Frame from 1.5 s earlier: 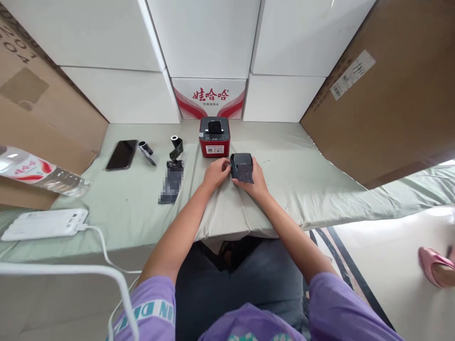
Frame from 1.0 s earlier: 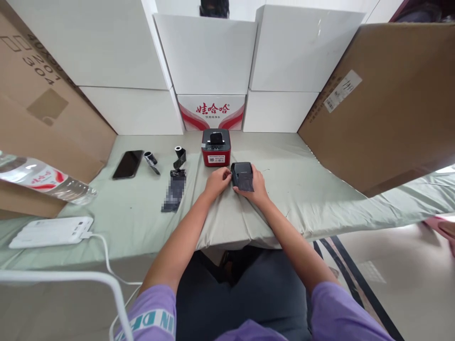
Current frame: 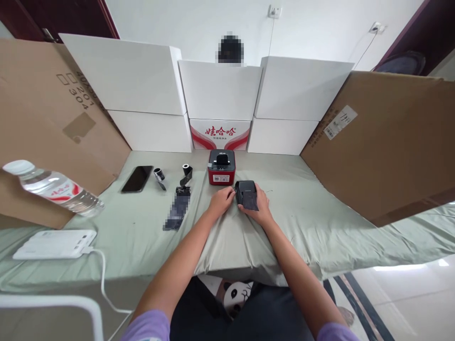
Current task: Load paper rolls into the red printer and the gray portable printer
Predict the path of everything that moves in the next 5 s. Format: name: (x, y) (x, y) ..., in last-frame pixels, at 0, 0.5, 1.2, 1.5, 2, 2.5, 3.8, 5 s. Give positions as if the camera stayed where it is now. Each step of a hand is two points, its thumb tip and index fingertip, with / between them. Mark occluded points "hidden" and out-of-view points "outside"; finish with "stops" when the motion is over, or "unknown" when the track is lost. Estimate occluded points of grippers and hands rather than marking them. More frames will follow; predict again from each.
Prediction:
gray portable printer: (246, 193) (247, 192) (246, 192) (245, 192) (245, 192) (245, 190) (262, 188) (262, 188)
red printer: (222, 168) (222, 168) (222, 168) (222, 168) (222, 168) (222, 168) (223, 170) (229, 188)
left hand: (234, 192)/(234, 196) (234, 193)/(234, 195) (234, 194)/(237, 188) (233, 193)/(235, 191) (233, 190)/(233, 193) (232, 181)/(233, 196) (213, 171)/(212, 174) (215, 186)/(214, 180)
right hand: (239, 205)/(254, 183) (240, 204)/(254, 183) (239, 205)/(254, 182) (238, 205)/(254, 182) (238, 205)/(254, 182) (236, 205)/(256, 181) (219, 182)/(232, 166) (227, 204)/(243, 186)

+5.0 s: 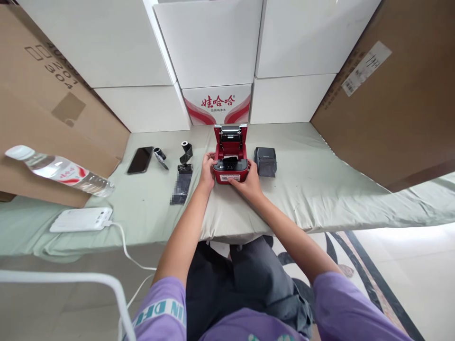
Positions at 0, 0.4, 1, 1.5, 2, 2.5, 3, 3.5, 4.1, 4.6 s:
paper roll with long black printed strip: (185, 169) (185, 169) (185, 169) (185, 169) (185, 169) (185, 169) (187, 150) (229, 153) (229, 161) hidden
white paper roll with dark tail: (230, 158) (230, 158) (230, 151) (158, 147) (165, 152) (172, 157) stops
left hand: (216, 162)/(214, 155) (223, 153)/(225, 151) (230, 155)/(232, 148) (163, 145)/(156, 151) (169, 147)/(163, 146) (182, 174)/(182, 167) (186, 154)/(190, 156) (227, 154)/(228, 149) (224, 137)/(225, 141) (228, 149)/(231, 149)

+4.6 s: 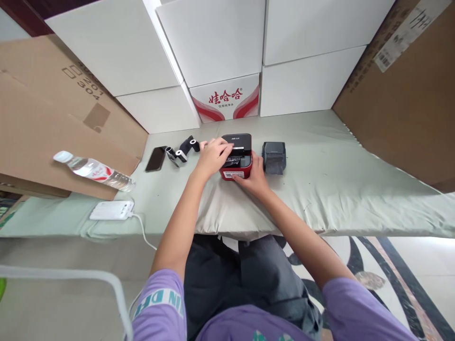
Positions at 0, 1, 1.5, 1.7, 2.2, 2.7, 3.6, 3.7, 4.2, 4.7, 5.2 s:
gray portable printer: (274, 156) (274, 156) (274, 156) (274, 156) (274, 156) (273, 157) (267, 159) (268, 159) (267, 160) (265, 162) (262, 167)
red printer: (236, 157) (235, 158) (236, 157) (234, 143) (226, 140) stops
left hand: (230, 145)/(236, 145) (216, 154)/(226, 155) (225, 160)/(225, 148) (222, 146)/(223, 135) (215, 141)/(215, 136) (252, 169)/(261, 154) (251, 168)/(258, 153) (253, 169)/(258, 153) (251, 168)/(256, 155) (249, 164)/(258, 154) (253, 165)/(257, 149)
right hand: (233, 177)/(250, 149) (233, 177)/(245, 153) (234, 174)/(249, 147) (231, 161)/(245, 136) (231, 154)/(238, 131) (282, 162)/(285, 140) (277, 162)/(280, 143) (278, 163)/(280, 143) (276, 161)/(281, 142) (275, 163)/(280, 142) (273, 165)/(274, 146)

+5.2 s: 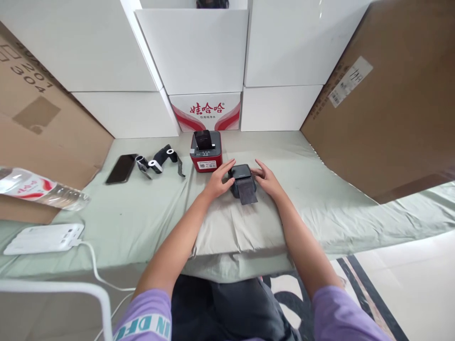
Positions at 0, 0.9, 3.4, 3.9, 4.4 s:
white paper roll with dark tail: (155, 166) (155, 166) hidden (158, 159) (143, 121)
paper roll with black tail: hidden (240, 174) (169, 168) stops
left hand: (234, 179)/(238, 163) (236, 175)/(239, 173) unknown

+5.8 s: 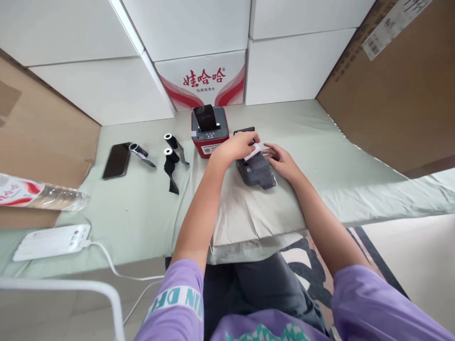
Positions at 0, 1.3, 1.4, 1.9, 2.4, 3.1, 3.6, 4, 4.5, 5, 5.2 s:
left hand: (253, 147)/(261, 144) (246, 156)/(252, 152) (246, 157)/(252, 154) (248, 146)/(253, 148) (249, 134)/(248, 140) (251, 159)/(240, 163) (247, 157)/(242, 141) (247, 158)/(243, 142) (247, 157)/(243, 143) stops

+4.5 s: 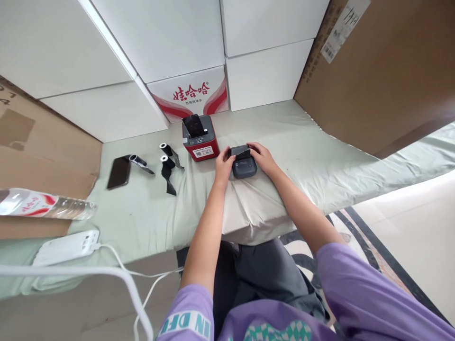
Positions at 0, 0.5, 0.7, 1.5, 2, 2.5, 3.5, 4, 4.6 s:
left hand: (235, 155)/(231, 144) (237, 155)/(232, 145) (235, 155)/(232, 147) (226, 164)/(232, 160) (228, 165)/(234, 162) (228, 167)/(235, 161) (227, 165)/(232, 161) (227, 165)/(232, 159) (228, 168)/(233, 161)
right hand: (249, 150)/(244, 145) (246, 151)/(244, 144) (247, 150)/(244, 144) (249, 149)/(245, 145) (250, 142)/(245, 146) (251, 141)/(246, 146) (248, 145)/(246, 145) (248, 144)/(245, 145) (252, 141)/(247, 141)

